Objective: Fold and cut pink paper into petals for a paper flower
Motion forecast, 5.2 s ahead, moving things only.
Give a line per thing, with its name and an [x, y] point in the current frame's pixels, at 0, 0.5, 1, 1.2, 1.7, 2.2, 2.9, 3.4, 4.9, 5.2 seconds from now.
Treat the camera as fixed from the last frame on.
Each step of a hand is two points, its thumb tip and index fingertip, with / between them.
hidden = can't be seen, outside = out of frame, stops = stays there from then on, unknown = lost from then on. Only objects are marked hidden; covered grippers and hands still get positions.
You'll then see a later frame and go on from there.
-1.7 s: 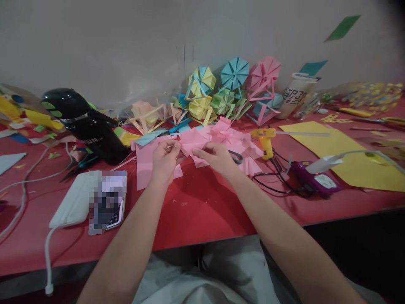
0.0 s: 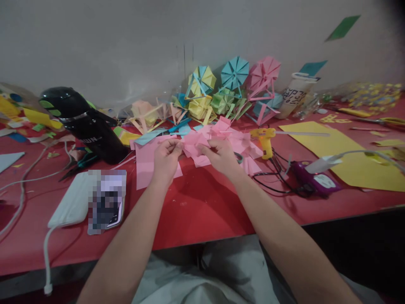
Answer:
left hand: [187, 140]/[182, 145] [196, 152]/[188, 143] [194, 153]/[184, 154] [194, 153]/[184, 151] [189, 149]/[186, 149] [189, 150]/[178, 141] [195, 153]/[186, 146] [197, 152]/[188, 147] [197, 153]/[190, 153] [198, 154]/[191, 152]
right hand: [194, 145]/[208, 157] [194, 148]/[207, 160] [195, 149]/[206, 159] [195, 149]/[203, 158] [198, 145]/[200, 153] [193, 148]/[199, 142] [193, 148]/[197, 154] [195, 145]/[199, 154] [195, 151]/[197, 147] [194, 152]/[194, 149]

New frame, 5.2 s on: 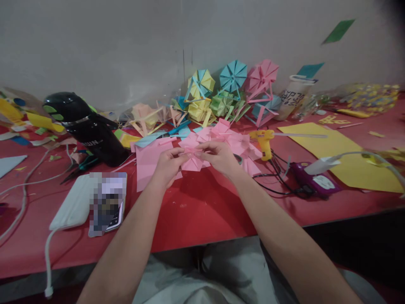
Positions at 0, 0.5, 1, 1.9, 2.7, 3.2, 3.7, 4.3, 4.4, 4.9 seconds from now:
small folded pink paper: [192, 152] [189, 150] [190, 150] [191, 154] [194, 160] [197, 169] [194, 168] stops
left hand: [197, 156]/[190, 154] [187, 146]/[189, 150] [190, 154]/[184, 143] [195, 157]/[189, 151] [187, 162]/[194, 159] [189, 174]/[195, 170] [193, 169]/[192, 175] [188, 169]/[188, 170] stops
right hand: [194, 154]/[194, 151] [202, 155]/[191, 155] [192, 153]/[199, 157] [191, 156]/[202, 159] [200, 161]/[195, 162] [205, 169]/[199, 170] [198, 167]/[200, 172] [202, 168]/[197, 169] stops

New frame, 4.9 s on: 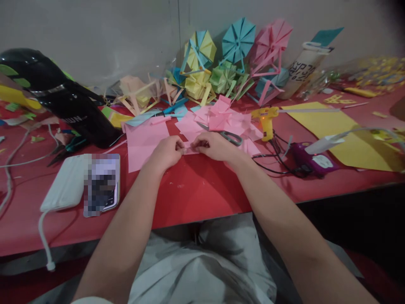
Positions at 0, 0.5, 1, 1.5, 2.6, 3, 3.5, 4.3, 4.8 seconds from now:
small folded pink paper: [189, 149] [190, 149] [192, 150] [193, 144] [193, 135] [192, 137] [192, 138] [197, 137] [195, 136]
left hand: [184, 151]/[183, 150] [184, 152]/[191, 151] [190, 153]/[192, 150] [188, 142]/[190, 146] [189, 135]/[190, 136] [188, 136]/[187, 138] [191, 134]/[187, 135] [200, 136]/[195, 137] [193, 141]/[192, 143]
right hand: [199, 150]/[192, 150] [201, 150]/[191, 152] [197, 148]/[191, 151] [195, 144]/[191, 147] [189, 131]/[197, 139] [187, 133]/[201, 143] [189, 137]/[205, 146] [192, 131]/[204, 136] [198, 133]/[202, 141]

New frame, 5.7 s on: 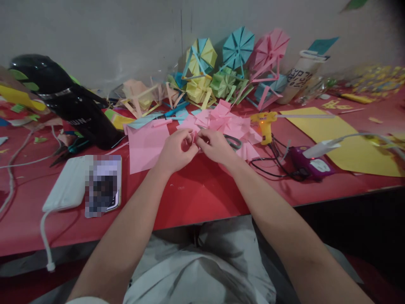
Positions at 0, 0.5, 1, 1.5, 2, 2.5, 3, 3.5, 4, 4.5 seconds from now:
small folded pink paper: [194, 138] [193, 141] [193, 140] [198, 152] [199, 157] [198, 154] [198, 139] [190, 131] [190, 135] [191, 135]
left hand: [194, 146]/[190, 147] [188, 135]/[189, 131] [193, 132]/[186, 137] [197, 149]/[191, 146] [195, 152]/[193, 152] [198, 145]/[192, 150] [198, 141]/[190, 133] [186, 130]/[182, 125] [185, 132]/[188, 130] [185, 133]/[188, 131]
right hand: [197, 140]/[201, 145] [198, 139]/[198, 141] [194, 135]/[199, 144] [193, 146]/[195, 146] [192, 143]/[207, 151] [196, 141]/[202, 147] [199, 124]/[204, 136] [197, 126]/[198, 132] [194, 134]/[194, 136] [190, 137]/[192, 137]

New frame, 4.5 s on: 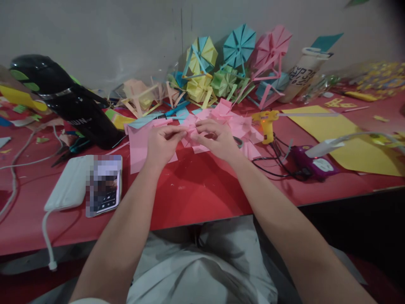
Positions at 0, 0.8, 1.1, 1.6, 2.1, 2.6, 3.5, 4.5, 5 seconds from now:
left hand: [186, 133]/[189, 130] [187, 135]/[186, 132] [191, 138]/[185, 135] [191, 137]/[187, 133] [191, 131]/[189, 131] [193, 135]/[190, 132] [190, 135]/[185, 126] [190, 136]/[187, 122] [191, 129]/[189, 129]
right hand: [190, 137]/[192, 137] [193, 134]/[198, 135] [193, 135]/[198, 128] [191, 136]/[191, 131] [193, 131]/[194, 139] [191, 137]/[195, 131] [193, 133]/[196, 136] [195, 130]/[195, 133] [196, 133]/[201, 140]

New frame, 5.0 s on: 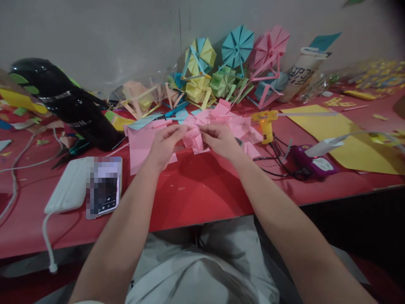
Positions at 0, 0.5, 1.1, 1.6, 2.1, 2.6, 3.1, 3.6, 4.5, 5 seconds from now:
small folded pink paper: [193, 138] [197, 145] [198, 154] [198, 156] [198, 157] [199, 155] [198, 141] [192, 137] stops
left hand: [190, 130]/[189, 130] [193, 141]/[189, 143] [194, 147]/[191, 151] [196, 149]/[191, 154] [193, 152]/[190, 156] [197, 150]/[191, 156] [198, 142]/[192, 138] [188, 137]/[187, 134] [194, 138]/[191, 139] [192, 137]/[189, 133]
right hand: [195, 134]/[200, 141] [195, 136]/[191, 139] [192, 140]/[194, 146] [193, 143]/[195, 149] [192, 145]/[197, 153] [192, 143]/[198, 149] [196, 128]/[201, 139] [193, 136]/[196, 138] [190, 137]/[188, 132] [194, 134]/[191, 132]

